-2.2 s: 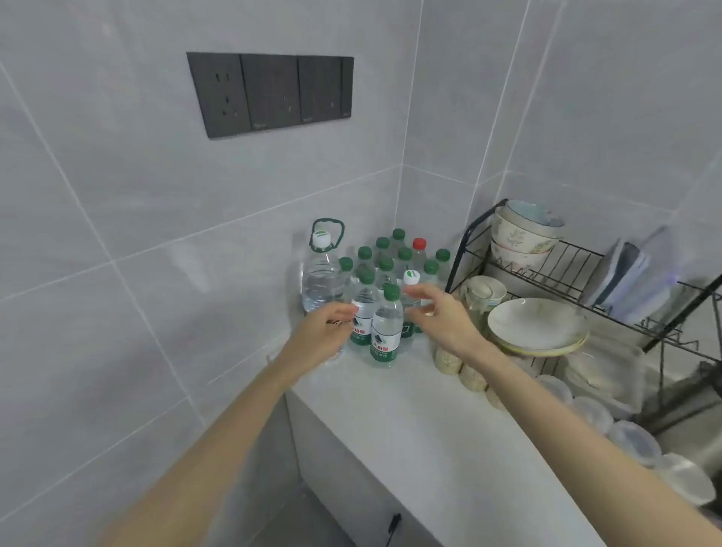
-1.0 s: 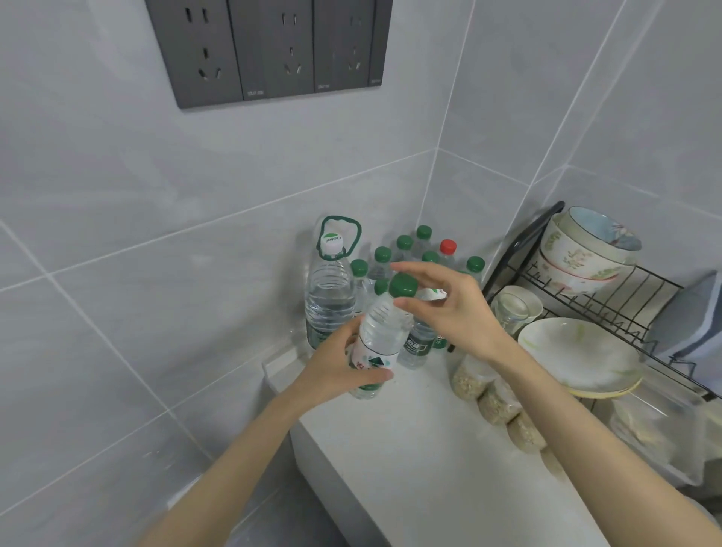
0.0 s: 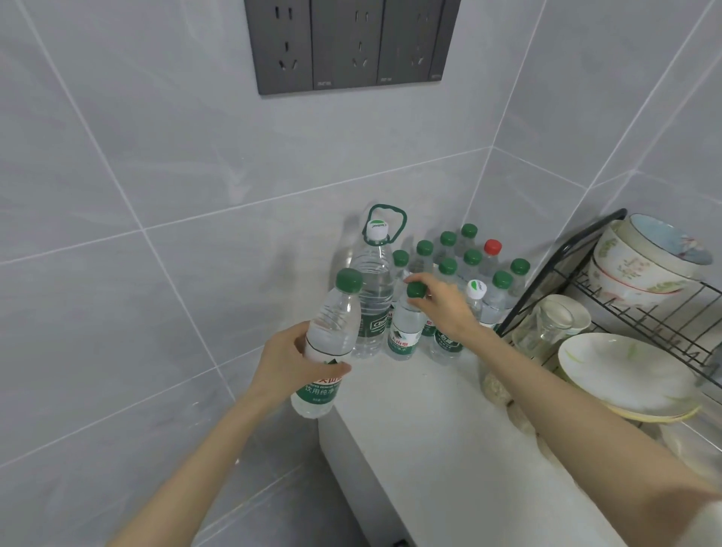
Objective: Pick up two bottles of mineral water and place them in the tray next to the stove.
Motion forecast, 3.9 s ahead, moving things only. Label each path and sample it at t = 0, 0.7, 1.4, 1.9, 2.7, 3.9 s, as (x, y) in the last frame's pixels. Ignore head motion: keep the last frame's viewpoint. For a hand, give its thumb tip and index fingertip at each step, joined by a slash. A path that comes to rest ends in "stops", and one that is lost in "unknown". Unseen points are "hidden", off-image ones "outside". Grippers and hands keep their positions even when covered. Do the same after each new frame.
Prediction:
small green-capped water bottle: (328, 344) (331, 349) (327, 354) (353, 347) (465, 506) hidden
small green-capped water bottle: (407, 321) (394, 364) (398, 357) (433, 349) outside hidden
left hand: (345, 372)/(334, 338) (350, 374)/(337, 344) (344, 380)/(333, 350) (372, 377)/(360, 344) outside/(472, 502) unknown
right hand: (411, 301)/(406, 283) (394, 356)/(389, 314) (380, 378)/(414, 330) (415, 377)/(460, 318) outside unknown

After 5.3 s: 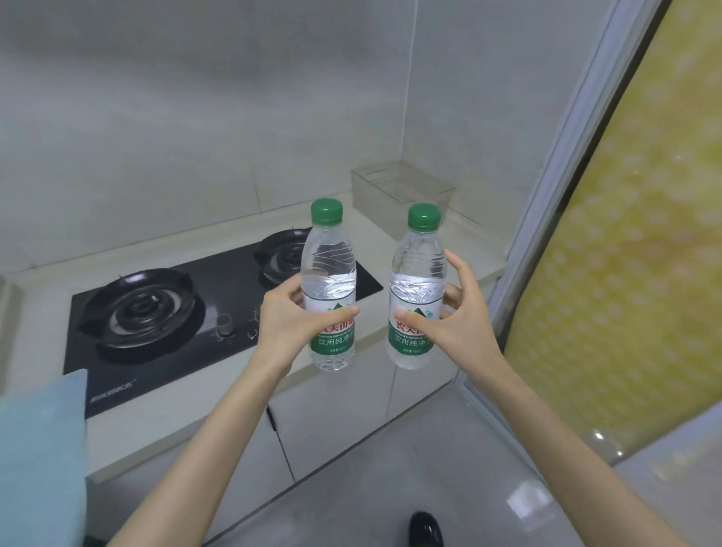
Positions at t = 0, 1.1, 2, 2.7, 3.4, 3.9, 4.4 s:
small green-capped water bottle: (329, 286) (377, 218) (378, 226) (390, 209) (387, 214) (394, 151) (400, 163)
small green-capped water bottle: (416, 289) (424, 190) (414, 191) (430, 173) (432, 135) (425, 134) (430, 156)
left hand: (355, 314)/(335, 281) (392, 227)/(378, 217) (393, 228)/(375, 216) (390, 194)/(383, 184) (384, 196)/(380, 191) (390, 132)/(386, 123) (399, 147)/(396, 142)
right hand: (397, 319)/(431, 254) (414, 227)/(418, 206) (406, 231)/(402, 211) (411, 200)/(402, 192) (414, 138)/(408, 123) (410, 133)/(404, 122) (420, 166)/(415, 159)

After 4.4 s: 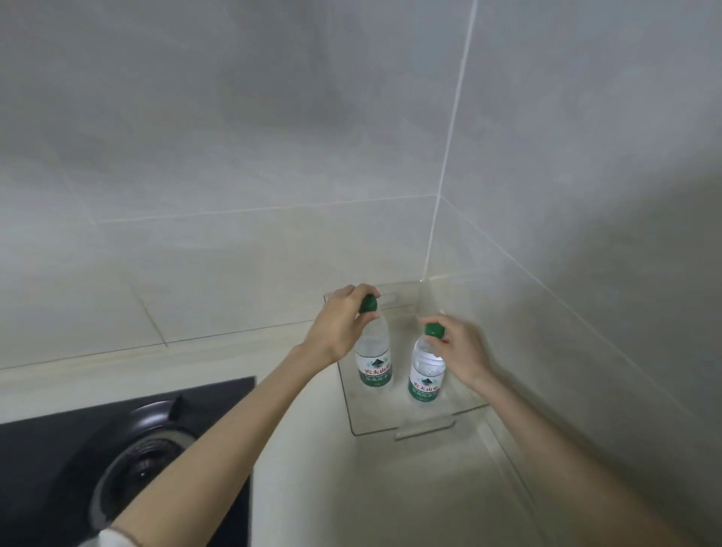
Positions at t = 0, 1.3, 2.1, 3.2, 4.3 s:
small green-capped water bottle: (372, 343) (377, 355) (377, 355) (380, 307) (353, 365)
small green-capped water bottle: (429, 364) (408, 305) stops
left hand: (376, 313)/(375, 296) (351, 344)/(346, 322) (345, 342)/(327, 317) (340, 345)/(327, 318) (200, 488)/(211, 442)
right hand: (427, 341)/(421, 323) (410, 290)/(406, 275) (367, 316)/(367, 309) (386, 289)/(380, 272) (275, 449)/(266, 410)

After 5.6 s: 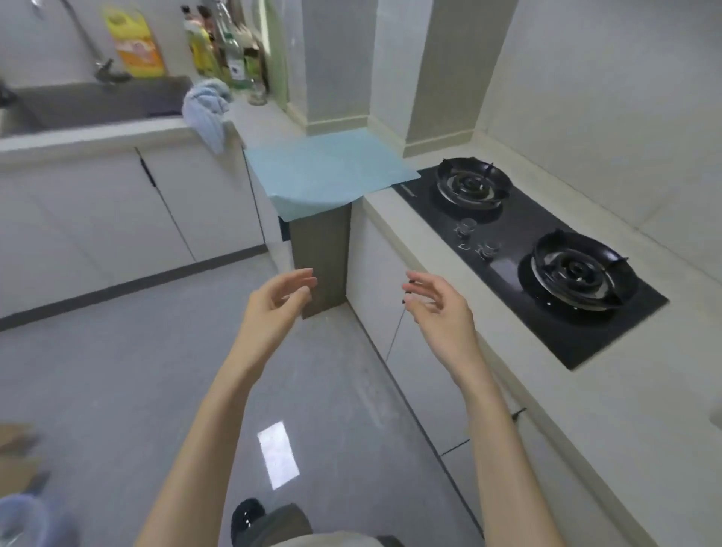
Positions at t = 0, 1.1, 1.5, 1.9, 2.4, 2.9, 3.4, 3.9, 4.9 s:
left hand: (305, 287)/(315, 269) outside outside outside outside outside outside outside outside
right hand: (408, 299)/(405, 276) outside outside outside outside outside outside outside outside

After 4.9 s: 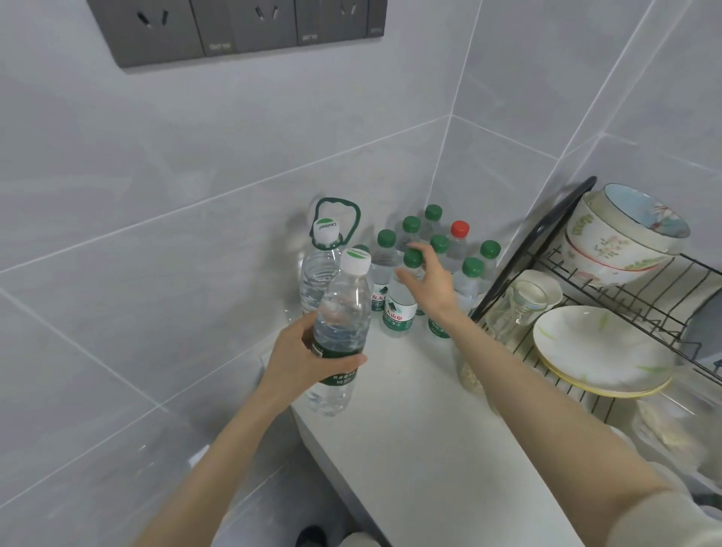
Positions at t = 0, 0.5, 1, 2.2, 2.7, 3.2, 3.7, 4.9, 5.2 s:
small white-capped water bottle: (340, 332) (339, 341) (339, 348) (335, 356) (414, 519) hidden hidden hidden hidden
small green-capped water bottle: (403, 292) (400, 342) (402, 356) (447, 361) outside hidden hidden hidden hidden
left hand: (361, 364)/(347, 324) (362, 372)/(342, 334) (366, 379)/(344, 339) (362, 413)/(336, 363) outside unknown
right hand: (398, 269)/(409, 249) (400, 317)/(403, 295) (401, 343)/(401, 309) (417, 404)/(475, 347) outside unknown

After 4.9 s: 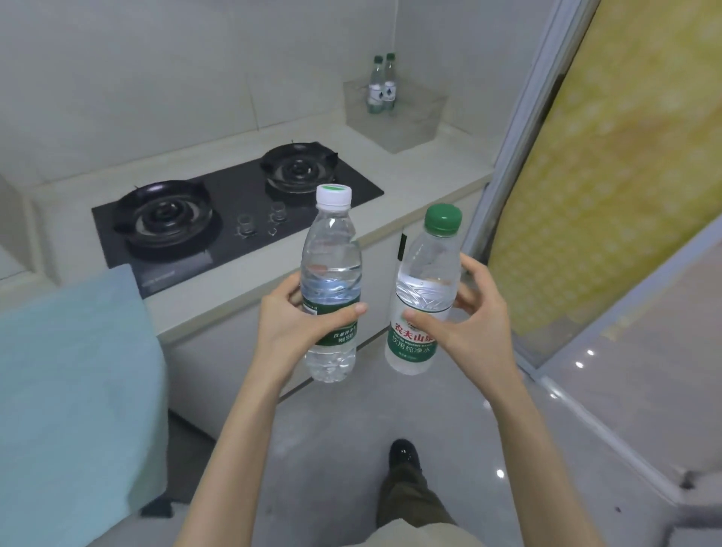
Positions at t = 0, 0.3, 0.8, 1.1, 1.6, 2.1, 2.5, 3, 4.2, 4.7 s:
small white-capped water bottle: (332, 284) (394, 190) (417, 114) (405, 80) (392, 28) (389, 61) (385, 88) (384, 93) (375, 82) (367, 82)
small green-capped water bottle: (424, 291) (473, 195) (471, 114) (448, 80) (430, 33) (416, 60) (402, 89) stops
left hand: (362, 311)/(337, 277) (423, 209)/(399, 184) (438, 130)/(422, 113) (422, 92)/(407, 80) (408, 38)/(392, 28) (401, 70)/(383, 57) (395, 97)/(380, 86) (390, 96)/(374, 86) (376, 100)/(364, 89) (375, 101)/(364, 90)
right hand: (405, 319)/(444, 258) (455, 223)/(483, 172) (457, 137)/(479, 97) (440, 98)/(455, 70) (423, 50)/(437, 25) (410, 78)/(416, 49) (398, 101)/(402, 83) (400, 99)/(401, 79) (371, 67)/(369, 62) (363, 68)/(362, 63)

